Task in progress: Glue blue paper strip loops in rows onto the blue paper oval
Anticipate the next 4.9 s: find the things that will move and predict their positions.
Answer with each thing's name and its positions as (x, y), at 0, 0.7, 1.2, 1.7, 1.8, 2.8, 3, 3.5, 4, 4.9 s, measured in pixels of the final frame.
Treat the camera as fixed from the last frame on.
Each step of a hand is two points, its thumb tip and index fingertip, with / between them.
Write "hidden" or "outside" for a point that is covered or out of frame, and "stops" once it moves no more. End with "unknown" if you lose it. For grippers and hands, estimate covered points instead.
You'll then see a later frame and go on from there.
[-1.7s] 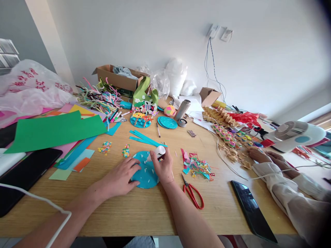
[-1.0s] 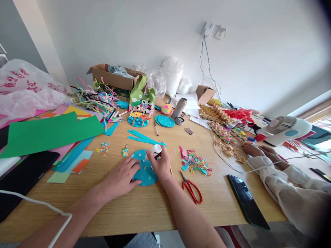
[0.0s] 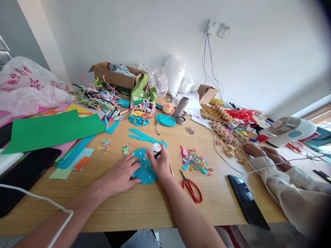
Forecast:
small white glue bottle: (155, 149) (154, 149) (155, 149) (155, 149) (154, 149) (162, 146) (161, 147) (161, 154) (155, 157) (157, 157)
right hand: (146, 150)/(153, 151) (146, 151)/(152, 151) (147, 150)/(153, 153) (148, 149)/(153, 152) (148, 149)/(153, 152) (166, 138)/(163, 145) (163, 139)/(163, 146) (154, 154)/(159, 157) (148, 158)/(153, 159) (149, 158)/(154, 160)

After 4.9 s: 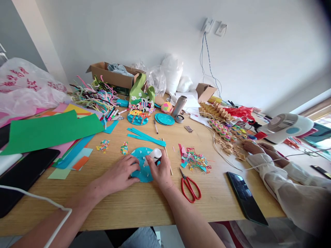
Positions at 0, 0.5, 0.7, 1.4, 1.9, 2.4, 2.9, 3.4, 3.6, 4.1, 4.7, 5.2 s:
small white glue bottle: (155, 155) (160, 153) (166, 153) (168, 153) (165, 154) (164, 155) (162, 154) (162, 154) (162, 154) (165, 153) (164, 151) (164, 150)
right hand: (147, 156)/(153, 158) (158, 149)/(161, 154) (167, 146)/(168, 153) (162, 151)/(167, 155) (157, 154)/(163, 156) (156, 155)/(161, 156) (155, 155)/(161, 157) (154, 156)/(160, 157) (154, 155)/(160, 157) (158, 153)/(164, 156) (158, 150)/(163, 152) (157, 151)/(162, 152)

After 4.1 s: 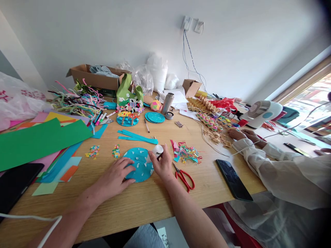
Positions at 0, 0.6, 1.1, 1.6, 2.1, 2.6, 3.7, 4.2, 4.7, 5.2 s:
small white glue bottle: (157, 151) (156, 148) (155, 148) (154, 149) (167, 147) (165, 147) (163, 147) (167, 153) stops
right hand: (149, 152)/(155, 153) (149, 149)/(155, 150) (148, 149)/(154, 150) (148, 149)/(154, 151) (162, 144)/(167, 148) (158, 145)/(164, 149) (156, 146)/(161, 150) (160, 151)/(166, 155) (159, 154)/(165, 158) (157, 154)/(163, 158)

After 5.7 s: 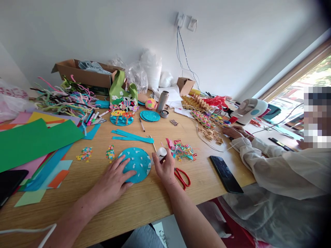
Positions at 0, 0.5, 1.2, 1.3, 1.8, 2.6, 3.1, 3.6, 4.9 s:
small white glue bottle: (161, 154) (161, 154) (144, 138) (138, 138) (132, 144) (132, 146) (130, 146) stops
left hand: (129, 181)/(136, 174) (129, 181)/(136, 174) (131, 181)/(134, 172) (131, 181)/(131, 175) (126, 184)/(127, 178) stops
right hand: (153, 153)/(159, 157) (153, 153)/(159, 157) (138, 137)/(144, 141) (132, 137)/(139, 141) (125, 147)/(132, 148) (125, 148)/(132, 148) (124, 149)/(131, 149) stops

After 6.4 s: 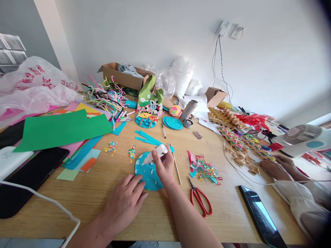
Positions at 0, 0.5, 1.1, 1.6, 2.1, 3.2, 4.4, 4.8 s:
small white glue bottle: (157, 153) (155, 156) (152, 157) (152, 156) (152, 156) (146, 158) (145, 159) (147, 153)
left hand: (144, 190)/(146, 184) (145, 193)/(148, 189) stops
right hand: (153, 151)/(157, 155) (147, 158)/(153, 158) (145, 160)/(152, 160) (146, 159)/(153, 160) (146, 158)/(153, 159) (138, 163)/(144, 160) (137, 163)/(144, 160) (140, 155)/(146, 154)

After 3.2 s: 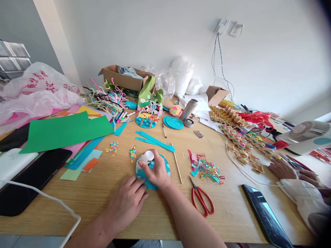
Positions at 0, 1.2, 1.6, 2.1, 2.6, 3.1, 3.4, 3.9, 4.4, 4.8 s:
small white glue bottle: (146, 158) (145, 158) (147, 153) (147, 153) (167, 147) (188, 164) (187, 165) (183, 163) (185, 162) (182, 160)
left hand: (146, 191)/(149, 189) (146, 191)/(148, 190) (145, 192)/(148, 191) (144, 192)/(148, 191) (145, 191)/(148, 189) (149, 195)/(150, 189) (163, 204)/(163, 193) stops
right hand: (138, 162)/(144, 159) (137, 162)/(144, 160) (140, 155)/(146, 154) (141, 155)/(146, 154) (165, 144)/(168, 148) (187, 159)/(188, 164) (181, 161)/(186, 166) (176, 162)/(181, 164) (178, 160)/(183, 163) (175, 158)/(179, 160)

